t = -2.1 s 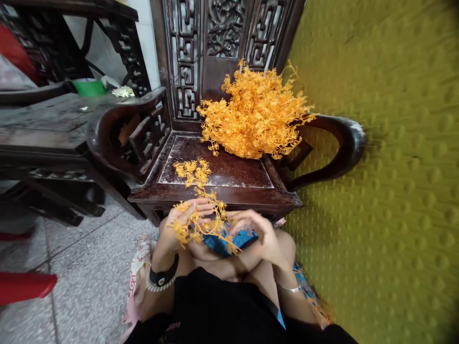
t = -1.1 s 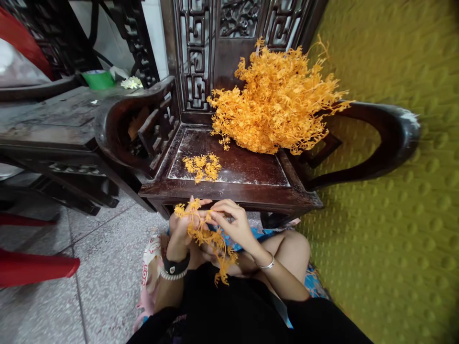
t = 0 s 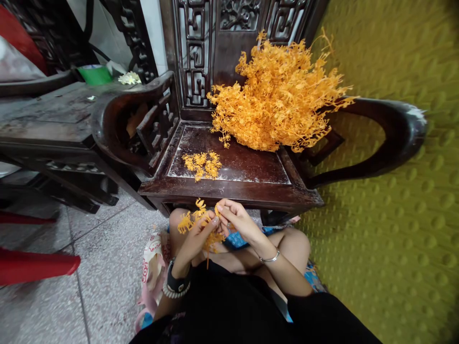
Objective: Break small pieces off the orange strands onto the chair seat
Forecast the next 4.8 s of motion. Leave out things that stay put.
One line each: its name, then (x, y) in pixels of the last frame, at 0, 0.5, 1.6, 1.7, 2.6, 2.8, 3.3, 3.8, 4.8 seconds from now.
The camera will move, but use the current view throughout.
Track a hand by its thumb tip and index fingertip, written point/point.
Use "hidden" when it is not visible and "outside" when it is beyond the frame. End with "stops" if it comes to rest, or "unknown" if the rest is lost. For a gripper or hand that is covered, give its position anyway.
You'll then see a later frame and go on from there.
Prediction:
orange branching strand: (204, 226) (198, 231) (205, 240) (204, 240) (200, 218) (206, 219) (203, 219) (209, 231) (220, 245)
small orange sprig: hidden hidden (258, 178) (267, 168) (213, 158) (213, 157) hidden hidden hidden
left hand: (220, 218)/(219, 228) (211, 214)/(206, 228) (211, 222)/(211, 239) (207, 222)/(206, 240) (198, 204)/(208, 199) (204, 207)/(211, 204) (203, 211)/(207, 218) (207, 216)/(210, 222) (204, 213)/(203, 229)
right hand: (218, 205)/(219, 214) (216, 209)/(219, 217) (259, 183)/(252, 185) (261, 168)/(256, 169) (214, 160)/(213, 166) (211, 159)/(212, 166) (200, 200)/(199, 199) (210, 210)/(210, 210) (214, 206)/(216, 220)

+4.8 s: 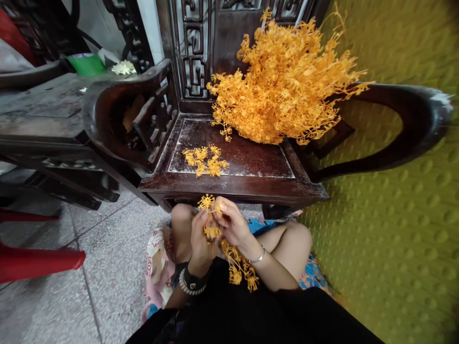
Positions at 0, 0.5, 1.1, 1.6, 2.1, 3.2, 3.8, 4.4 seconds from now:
orange branching strand: (224, 243) (215, 242) (204, 223) (215, 229) (225, 241) (228, 267) (207, 228) (212, 229)
small orange sprig: hidden (236, 159) (220, 156) hidden hidden hidden hidden hidden
small orange sprig: hidden hidden hidden hidden hidden (247, 206) (222, 163) hidden
left hand: (207, 210)/(206, 226) (192, 205)/(194, 224) (196, 203)/(202, 207) (206, 204)/(205, 215) (208, 204)/(202, 220) (198, 211)/(195, 232) (203, 207)/(209, 212) (213, 213)/(219, 219)
right hand: (217, 203)/(219, 217) (237, 160)/(234, 166) (218, 161)/(217, 152) (212, 208)/(214, 213) (217, 215)/(215, 216) (241, 207)/(235, 216) (228, 165)/(220, 159) (208, 201)/(199, 199)

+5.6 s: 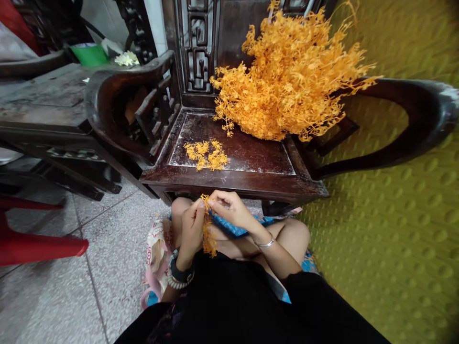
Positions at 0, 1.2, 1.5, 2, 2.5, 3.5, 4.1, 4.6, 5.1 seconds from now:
orange branching strand: (208, 229) (216, 239) (204, 237) (205, 235) (210, 234) (212, 245) (210, 240) (202, 226) (210, 234)
small pile of orange sprigs: (206, 154) (206, 154) (206, 154) (206, 154) (206, 154) (206, 154) (206, 154) (204, 154) (229, 159)
small orange sprig: hidden (237, 203) (223, 159) (216, 162) hidden hidden hidden hidden hidden
left hand: (204, 202)/(206, 214) (205, 205)/(202, 226) (201, 205)/(204, 220) (200, 200)/(203, 215) (210, 201)/(210, 216) (201, 199)/(197, 215) (205, 197)/(207, 208) (194, 189)/(194, 201) (204, 195)/(203, 208)
right hand: (208, 202)/(211, 209) (236, 195)/(236, 207) (227, 162)/(224, 163) (219, 165)/(217, 169) (215, 198)/(215, 201) (228, 157)/(220, 161) (221, 153)/(217, 156) (201, 163)/(202, 144) (209, 162)/(204, 151)

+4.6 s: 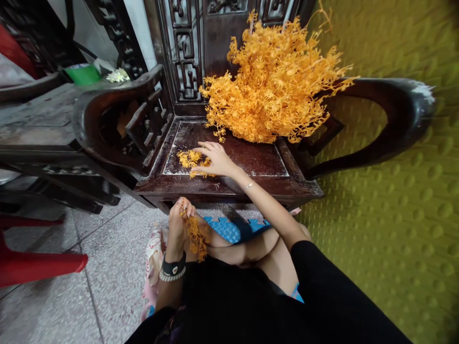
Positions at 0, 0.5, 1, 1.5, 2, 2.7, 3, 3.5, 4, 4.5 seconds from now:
orange branching strand: (195, 234) (204, 242) (231, 238) (252, 246) (260, 239) (270, 235) (280, 238) (262, 229) (250, 223) (253, 225)
small pile of orange sprigs: (195, 161) (221, 164) (255, 166) stops
left hand: (186, 196)/(186, 209) (196, 202)/(196, 216) (232, 200)/(231, 218) (254, 203)/(259, 196) (238, 198)/(250, 191) (273, 209)/(273, 217) (276, 208)/(270, 223) (271, 205)/(260, 223) (262, 200)/(253, 217) (262, 207)/(257, 222)
right hand: (192, 170)/(193, 151) (201, 168)/(196, 158) (263, 155)/(252, 147) (254, 233)/(257, 215) (262, 218)/(258, 220) (283, 216)/(280, 215) (284, 210)/(278, 219) (281, 213)/(278, 222) (268, 212)/(270, 219) (269, 210)/(270, 217)

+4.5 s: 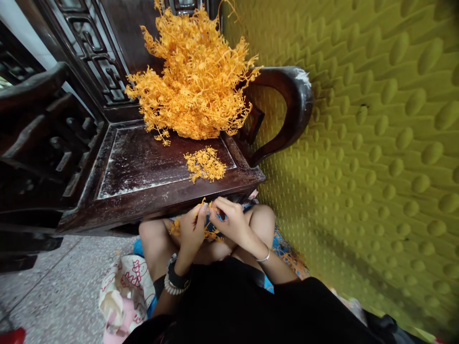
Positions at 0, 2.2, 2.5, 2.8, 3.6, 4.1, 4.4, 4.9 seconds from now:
orange branching strand: (201, 227) (222, 230) (214, 226) (212, 231) (213, 235) (212, 249) (209, 248) (210, 246)
yellow-green foam mat: (354, 153) hidden hidden (382, 167) stops
left hand: (205, 208)/(204, 223) (213, 209)/(217, 209) (205, 206)/(211, 204) (204, 205)/(209, 199) (195, 205)/(202, 198) (215, 213)/(216, 223) (215, 215)/(214, 221) (212, 213)/(209, 222)

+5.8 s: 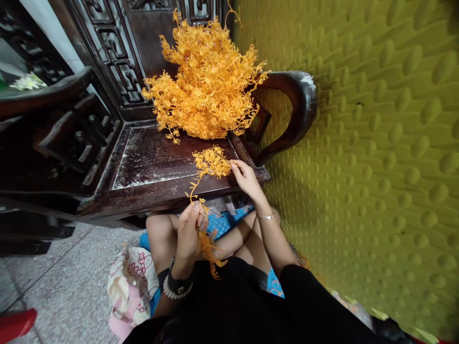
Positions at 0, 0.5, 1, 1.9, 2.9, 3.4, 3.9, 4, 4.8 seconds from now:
orange branching strand: (206, 236) (210, 239) (209, 228) (212, 236) (211, 219) (216, 209) (227, 244) (228, 244) (222, 246)
left hand: (200, 202)/(199, 219) (197, 193)/(194, 205) (188, 189)/(189, 195) (222, 213)/(218, 212) (203, 203)/(203, 202) (216, 206)/(205, 185) (223, 208)/(223, 207) (224, 208)/(227, 211) (221, 209)/(224, 210)
right hand: (232, 164)/(228, 164) (224, 162)/(223, 154) (213, 197)/(209, 191) (224, 204)/(235, 215) (237, 198)/(235, 199) (230, 200)/(230, 197) (228, 200)/(231, 201) (229, 199)/(231, 201) (220, 209)/(222, 210)

